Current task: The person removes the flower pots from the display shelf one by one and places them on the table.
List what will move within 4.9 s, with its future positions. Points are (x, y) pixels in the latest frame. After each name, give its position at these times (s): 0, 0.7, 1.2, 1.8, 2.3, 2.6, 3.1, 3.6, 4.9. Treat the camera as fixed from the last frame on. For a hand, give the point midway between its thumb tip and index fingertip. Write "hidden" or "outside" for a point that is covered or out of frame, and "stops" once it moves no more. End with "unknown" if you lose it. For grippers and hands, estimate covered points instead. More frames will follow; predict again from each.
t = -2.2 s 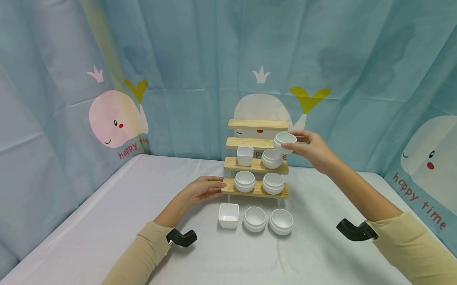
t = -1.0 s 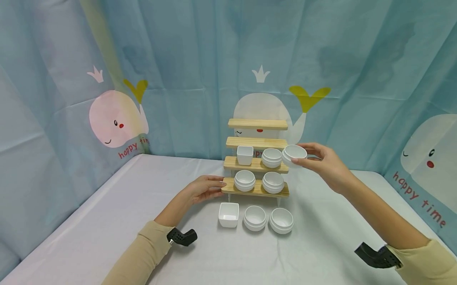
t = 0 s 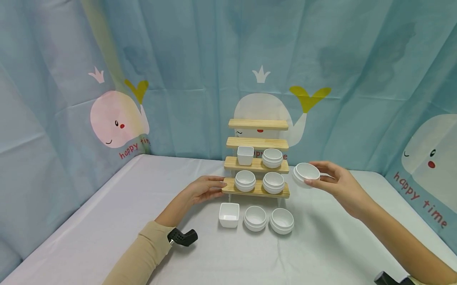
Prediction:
round white flower pot: (306, 174) (311, 189) (311, 200) (310, 209) (311, 215) (310, 218) (309, 222) stops
right hand: (304, 173) (310, 187) (308, 198) (308, 208) (307, 214) (307, 216) (306, 221) stops

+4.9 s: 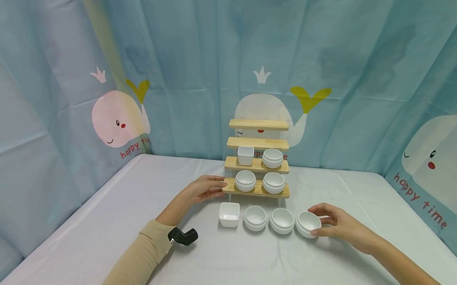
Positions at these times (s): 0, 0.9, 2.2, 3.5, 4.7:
right hand: (308, 223) (312, 215) (303, 194) (289, 172) (266, 151)

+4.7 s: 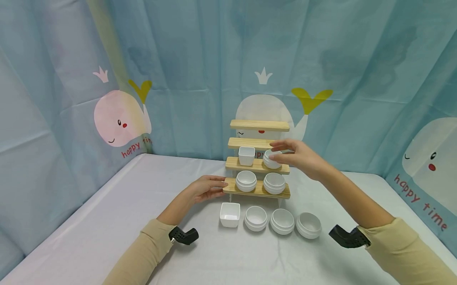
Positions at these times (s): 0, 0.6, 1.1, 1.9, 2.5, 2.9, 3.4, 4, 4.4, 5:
right hand: (267, 151) (256, 146) (250, 144) (244, 145) (242, 149) (240, 151) (238, 152) stops

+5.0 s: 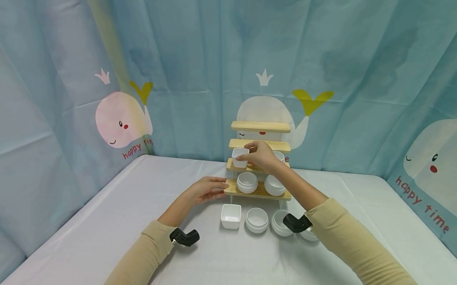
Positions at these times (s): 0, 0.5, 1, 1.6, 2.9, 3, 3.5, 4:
square white flower pot: (241, 158) (241, 158) (240, 160) (241, 165) (237, 189) (236, 192) (235, 204) (233, 216)
right hand: (236, 153) (238, 153) (236, 155) (237, 160) (233, 187) (233, 190) (230, 203) (229, 215)

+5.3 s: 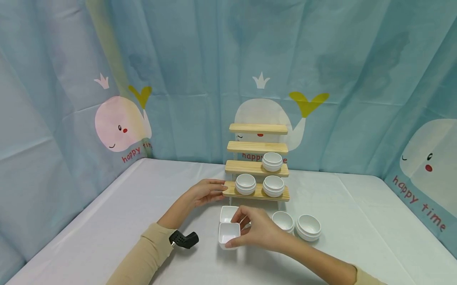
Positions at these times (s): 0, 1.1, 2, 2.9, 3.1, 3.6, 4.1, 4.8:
right hand: (226, 236) (225, 246) (226, 238) (235, 223) (238, 218) (252, 203) (262, 189) (275, 169)

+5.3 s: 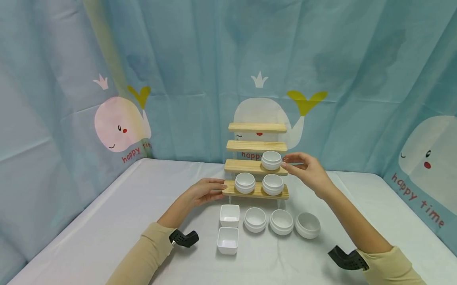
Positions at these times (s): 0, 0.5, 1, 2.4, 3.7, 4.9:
round white flower pot: (271, 160) (271, 160) (271, 160) (271, 160) (267, 165) (266, 182)
right hand: (279, 161) (278, 159) (273, 157) (268, 157) (265, 162) (263, 181)

